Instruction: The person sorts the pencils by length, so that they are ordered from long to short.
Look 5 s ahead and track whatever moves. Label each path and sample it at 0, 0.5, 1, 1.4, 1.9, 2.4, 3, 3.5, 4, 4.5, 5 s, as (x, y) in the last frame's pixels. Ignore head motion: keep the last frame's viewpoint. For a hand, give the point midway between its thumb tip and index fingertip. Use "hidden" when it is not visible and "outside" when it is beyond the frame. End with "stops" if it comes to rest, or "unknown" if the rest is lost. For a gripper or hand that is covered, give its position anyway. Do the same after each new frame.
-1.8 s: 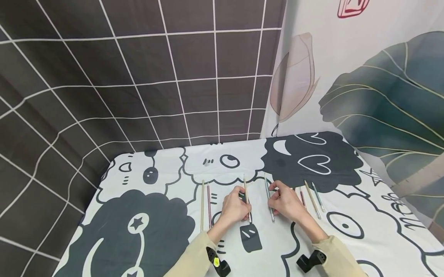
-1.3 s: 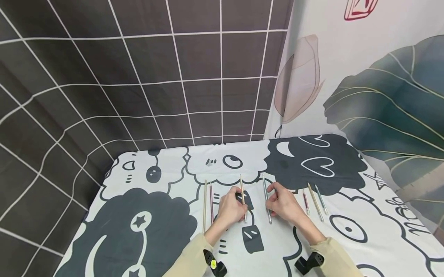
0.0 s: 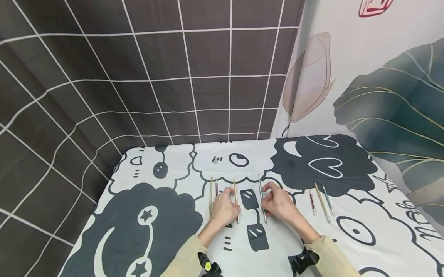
medium yellow pencil: (236, 199) (232, 200) (229, 201) (228, 202) (226, 203) stops
medium blue pencil: (262, 199) (258, 200) (256, 200) (254, 200) (249, 201) (246, 200) (239, 202) (236, 203) (234, 205) stops
left hand: (238, 201) (234, 202) (231, 203) (230, 204) (229, 206) (229, 207) (228, 212) stops
right hand: (267, 199) (263, 199) (261, 198) (258, 199) (254, 200) (250, 201) (243, 202) (240, 203) (238, 204) (237, 206) (235, 207)

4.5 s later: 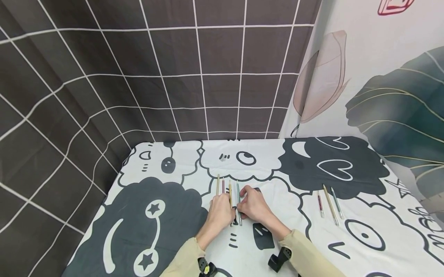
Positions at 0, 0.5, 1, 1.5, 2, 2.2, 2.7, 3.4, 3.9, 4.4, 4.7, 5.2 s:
medium yellow pencil: (231, 202) (231, 204) (230, 204) (230, 204) (230, 203) (230, 203) (230, 203) (230, 204) (231, 203) (241, 198) stops
medium blue pencil: (239, 203) (238, 205) (237, 205) (236, 205) (237, 204) (237, 204) (237, 205) (238, 205) (238, 205) (241, 190) stops
left hand: (235, 209) (234, 210) (234, 210) (234, 210) (234, 209) (234, 210) (234, 210) (235, 208) (238, 201) (246, 200) (250, 200) (257, 200)
right hand: (243, 203) (242, 204) (241, 206) (241, 205) (241, 205) (241, 205) (240, 205) (241, 205) (243, 203) (252, 199) (258, 198) (265, 198)

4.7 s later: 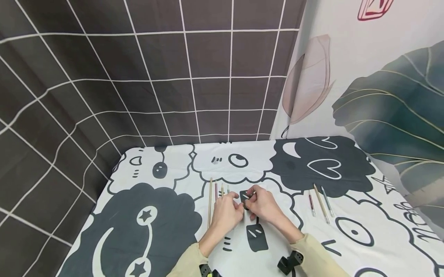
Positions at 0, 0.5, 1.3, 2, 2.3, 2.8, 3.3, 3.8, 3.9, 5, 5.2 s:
left hand: (243, 202) (249, 202) (257, 199) (265, 200) (267, 200) (273, 202) (276, 201) (280, 201) (280, 200) (291, 200) (294, 201)
right hand: (250, 200) (258, 200) (264, 199) (272, 200) (275, 200) (280, 200) (285, 200) (292, 200) (294, 201) (304, 202) (308, 202)

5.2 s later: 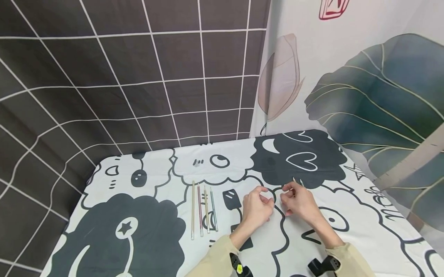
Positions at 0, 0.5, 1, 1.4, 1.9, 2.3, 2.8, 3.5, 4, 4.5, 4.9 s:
short yellow pencil: (294, 179) (294, 179) (294, 179) (294, 179) (294, 179) (294, 179) (294, 179) (294, 179) (316, 189) (317, 190) (320, 188)
short teal pencil: (302, 183) (302, 183) (302, 183) (302, 183) (302, 183) (302, 183) (302, 183) (302, 183) (314, 191) stops
left hand: (275, 196) (280, 198) (285, 198) (292, 201) (299, 201) (303, 200) (308, 200) (309, 201) (310, 204) stops
right hand: (288, 196) (293, 195) (303, 194) (308, 194) (314, 194) (318, 194) (320, 195) (321, 196) (320, 198) (315, 197) (313, 197)

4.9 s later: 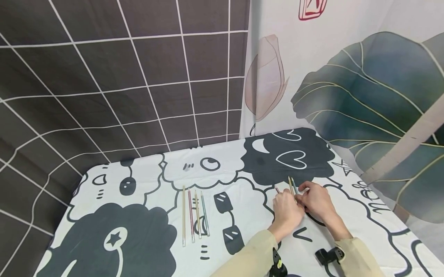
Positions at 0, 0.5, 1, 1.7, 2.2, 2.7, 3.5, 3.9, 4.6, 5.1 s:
short yellow pencil: (292, 192) (291, 192) (292, 192) (293, 190) (286, 189) (276, 190) (252, 195) (243, 197) (230, 202) (220, 208)
short teal pencil: (296, 192) (296, 192) (298, 191) (299, 189) (296, 189) (286, 189) (265, 192) (258, 194) (248, 200) (243, 205)
shortest red pencil: (277, 191) (272, 192) (273, 199) stops
left hand: (300, 204) (299, 201) (299, 202) (299, 197) (292, 195) (283, 196) (261, 199) (253, 199) (241, 204) (231, 208)
right hand: (302, 195) (304, 195) (306, 196) (306, 195) (303, 194) (295, 194) (277, 195) (270, 196) (261, 199) (257, 201)

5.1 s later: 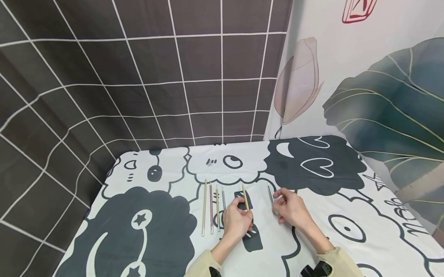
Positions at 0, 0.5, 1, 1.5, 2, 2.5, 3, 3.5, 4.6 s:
short yellow pencil: (246, 202) (241, 205) (237, 206) (234, 205) stops
short teal pencil: (272, 201) (269, 201) (267, 201) (265, 202) (260, 202) (252, 204) (245, 206) (240, 207) (238, 207)
left hand: (252, 207) (245, 210) (241, 211) (238, 211) (236, 211) (235, 211) (235, 213) stops
right hand: (278, 203) (275, 204) (273, 204) (271, 204) (266, 205) (257, 208) (250, 211) (244, 211) (242, 213)

